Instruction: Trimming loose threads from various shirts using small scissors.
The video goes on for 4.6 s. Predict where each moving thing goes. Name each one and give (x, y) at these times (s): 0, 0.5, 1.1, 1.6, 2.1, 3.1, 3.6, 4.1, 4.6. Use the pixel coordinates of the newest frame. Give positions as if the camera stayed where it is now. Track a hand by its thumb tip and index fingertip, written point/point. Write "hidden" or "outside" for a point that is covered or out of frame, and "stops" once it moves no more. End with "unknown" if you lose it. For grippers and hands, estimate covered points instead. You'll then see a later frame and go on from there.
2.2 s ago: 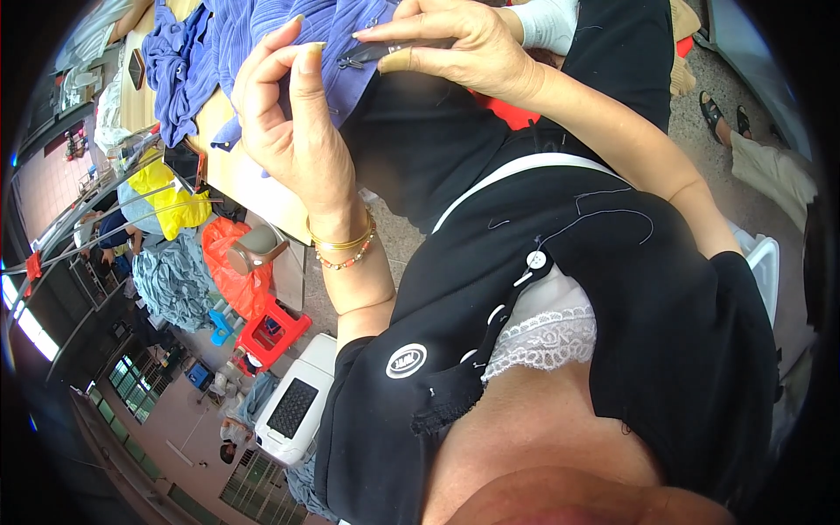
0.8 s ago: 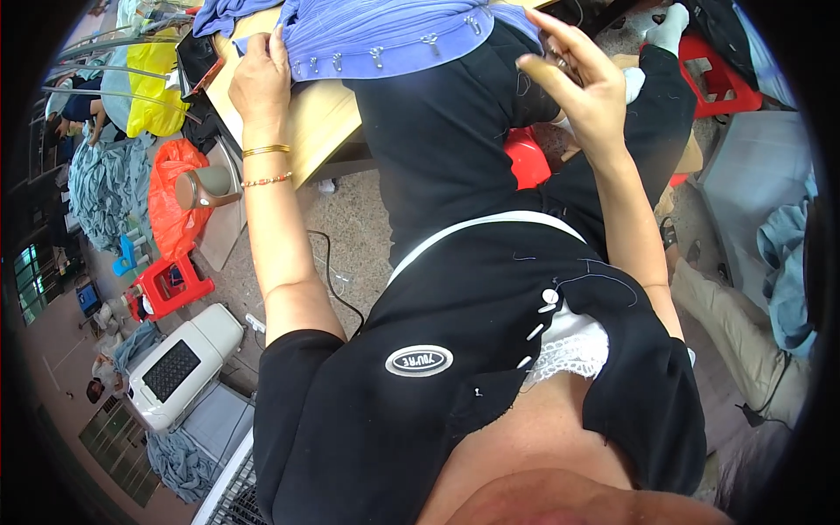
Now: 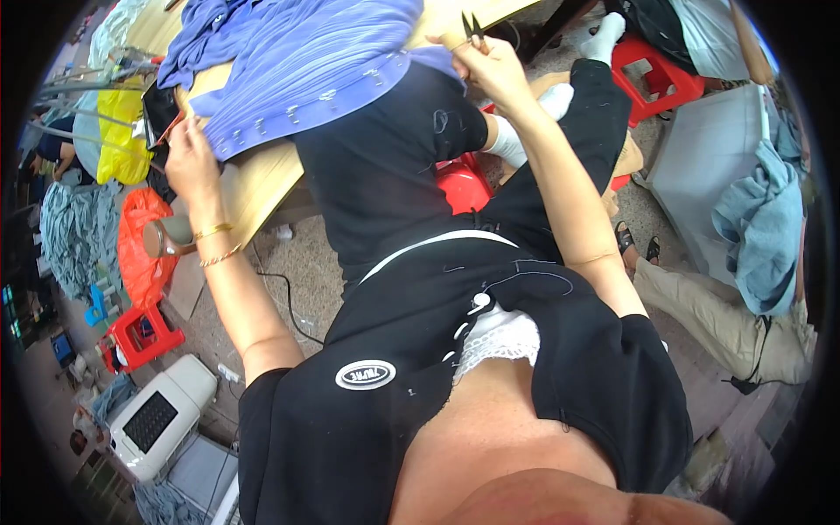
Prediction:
blue ribbed shirt with metal clasps: (315, 63) (285, 61) (338, 91) (347, 82) (347, 82) (347, 82) (347, 82) (367, 64) (364, 64)
small black thread snips: (475, 34) (446, 27) (568, 89) (546, 87) (520, 99) (489, 118) (465, 119) (461, 122) (458, 112)
left hand: (191, 120)/(192, 116) (179, 138)/(178, 137) (195, 126)/(198, 122) (249, 130)/(243, 118) (329, 127)/(319, 109) (347, 109)/(337, 108) (363, 124)/(371, 100) (369, 116)/(382, 98) (371, 105)/(371, 101)
right hand: (446, 40)/(429, 41) (419, 55)/(411, 47) (548, 102)/(538, 97) (514, 98)/(507, 64) (485, 111)/(483, 72) (461, 129)/(463, 74) (444, 139)/(439, 88) (441, 138)/(438, 90) (436, 149)/(437, 86)

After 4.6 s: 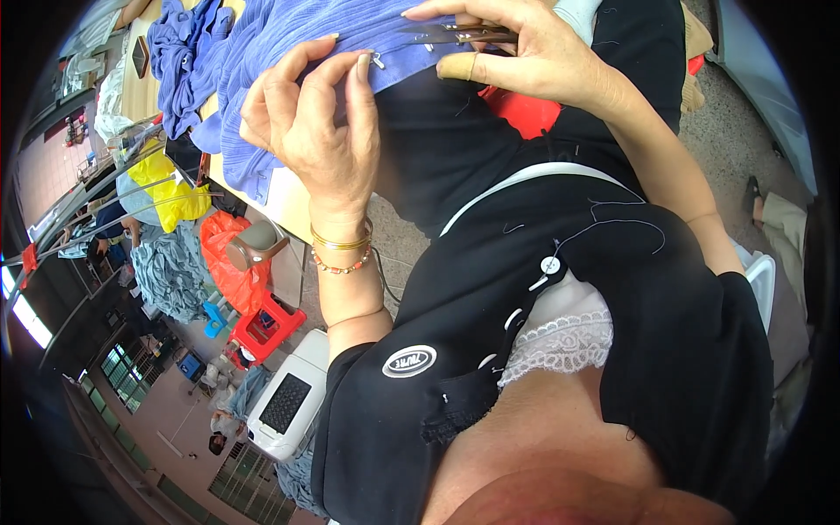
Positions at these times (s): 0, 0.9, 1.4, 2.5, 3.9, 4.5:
blue ribbed shirt with metal clasps: (335, 26) (316, 17) outside (388, 8) outside (377, 14)
small black thread snips: (459, 35) (395, 40) hidden (463, 33) (515, 21) (510, 26)
left hand: (365, 64)/(361, 61) (355, 53)/(343, 51) (427, 40)/(401, 24) (380, 5)/(377, 8) (418, 28)/(406, 25) (342, 29)/(301, 22)
right hand: (455, 89)/(414, 16) (421, 45)/(401, 23) outside (472, 46)/(447, 10) (488, 29)/outside (480, 39)/(461, 7)

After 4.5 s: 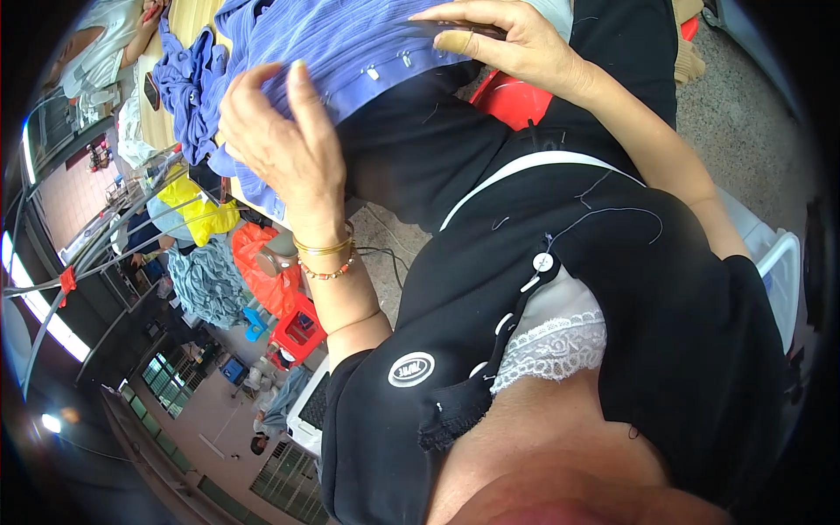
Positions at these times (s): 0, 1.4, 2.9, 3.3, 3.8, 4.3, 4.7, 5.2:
blue ribbed shirt with metal clasps: (335, 46) (302, 116) (304, 115) (305, 118) (289, 123) (277, 129) (303, 118) (303, 118)
small black thread snips: (466, 26) (384, 57) (387, 105) (420, 112) (387, 97) (322, 136) (411, 39) (386, 94)
left hand: (305, 68)/(271, 67) (352, 137)/(328, 125) (343, 149)/(322, 150) (343, 149)/(308, 150) (317, 136)/(299, 134) (286, 147)/(281, 143) (329, 165)/(326, 173) (344, 126)/(330, 113)
right hand: (438, 46)/(415, 18) (386, 78)/(347, 47) (386, 138)/(372, 102) (409, 155)/(408, 139) (396, 129)/(381, 102) (346, 133)/(300, 120) (369, 68)/(329, 45) (388, 100)/(350, 82)

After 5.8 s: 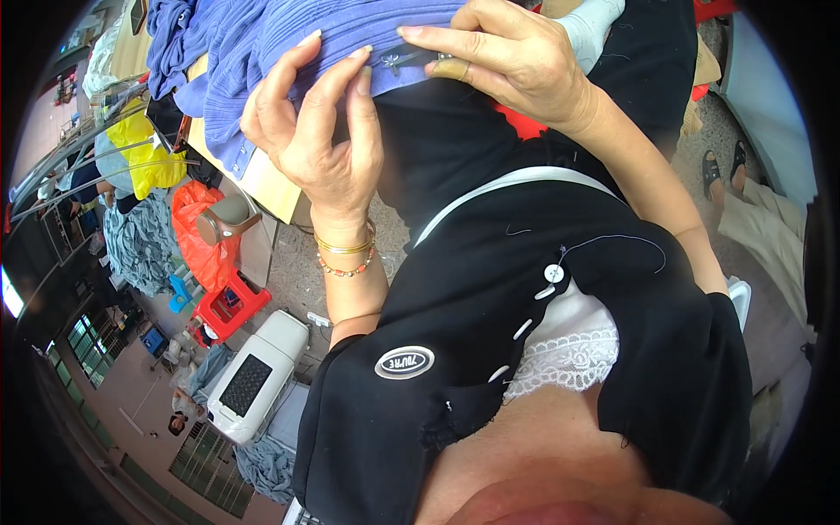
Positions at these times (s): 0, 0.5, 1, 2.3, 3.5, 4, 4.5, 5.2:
blue ribbed shirt with metal clasps: (341, 29) (338, 31) (313, 56) (262, 92) (297, 77) (296, 79) (291, 80) (292, 6)
small black thread snips: (420, 56) (410, 54) hidden (321, 88) (429, 47) (395, 72) (363, 96) outside
left hand: (365, 75)/(365, 56) (357, 73)/(359, 54) (264, 84)/(263, 66) (309, 103)/(297, 102) (381, 101)/(337, 79) (353, 102)/(338, 102) (337, 100)/(324, 101) (317, 29)/(315, 18)
right hand: (424, 61)/(408, 30) (414, 57)/(390, 31) (422, 16)/outside (357, 96)/(323, 58) (443, 72)/(404, 17) (421, 91)/(375, 40) (393, 100)/(370, 66) (500, 3)/outside

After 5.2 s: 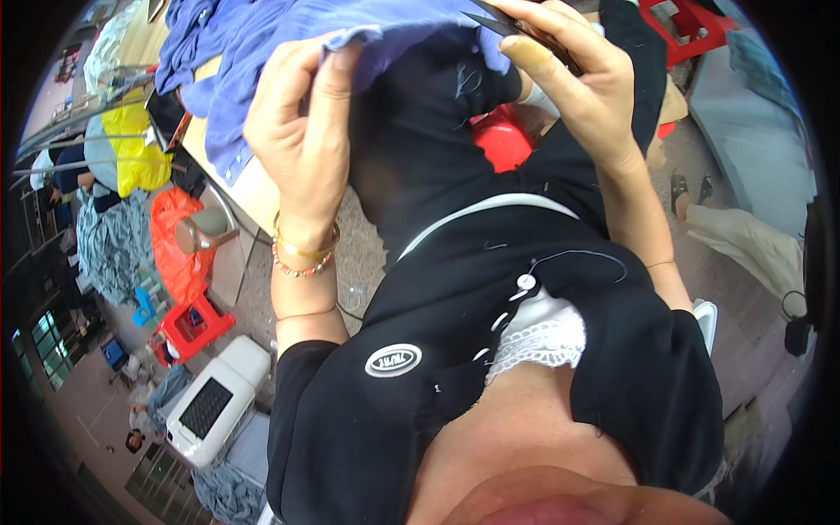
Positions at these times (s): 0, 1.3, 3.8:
blue ribbed shirt with metal clasps: (328, 24) (313, 20) (370, 47)
small black thread snips: (514, 29) (548, 8) (548, 17)
left hand: (349, 49)/(348, 39) outside (345, 66)/(359, 36)
right hand: (501, 50)/(494, 3) (506, 20)/outside (473, 25)/outside

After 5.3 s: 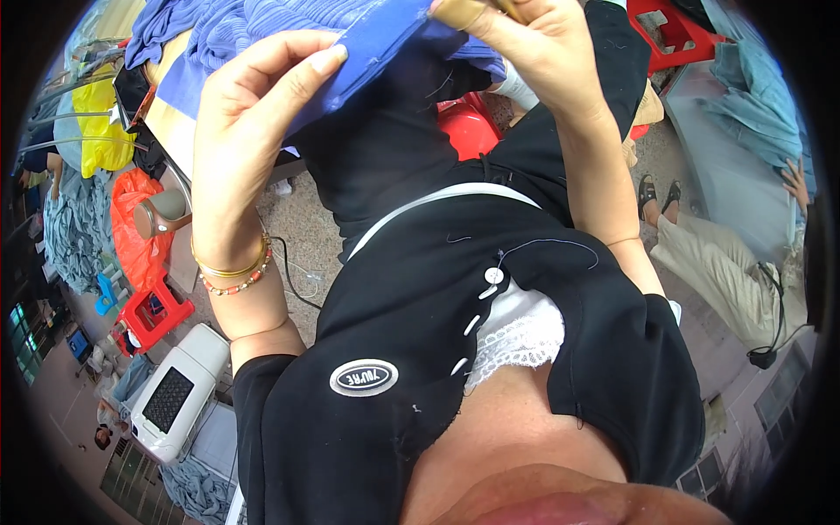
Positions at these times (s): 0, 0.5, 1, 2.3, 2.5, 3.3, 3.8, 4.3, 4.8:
blue ribbed shirt with metal clasps: (348, 46) (338, 67) (339, 68) (378, 18) (400, 5) (352, 34) (353, 46) (316, 42) (316, 29)
small black thread snips: (509, 9) (413, 63) (412, 61) outside outside (426, 36) (477, 0) outside (477, 6)
left hand: (329, 57)/(342, 44) (311, 49)/(325, 37) (338, 50)/(352, 47) (308, 37)/(333, 16) outside (332, 14)/(357, 5) (322, 62)/(342, 32) (318, 92)/(299, 66) (287, 48)/(303, 29)
right hand: (442, 18)/(439, 10) (422, 85)/(400, 22) (423, 84)/(397, 29) (683, 48)/(664, 34) outside (429, 53)/(413, 0) (407, 24)/(409, 8) (409, 15)/(409, 3) (407, 32)/outside

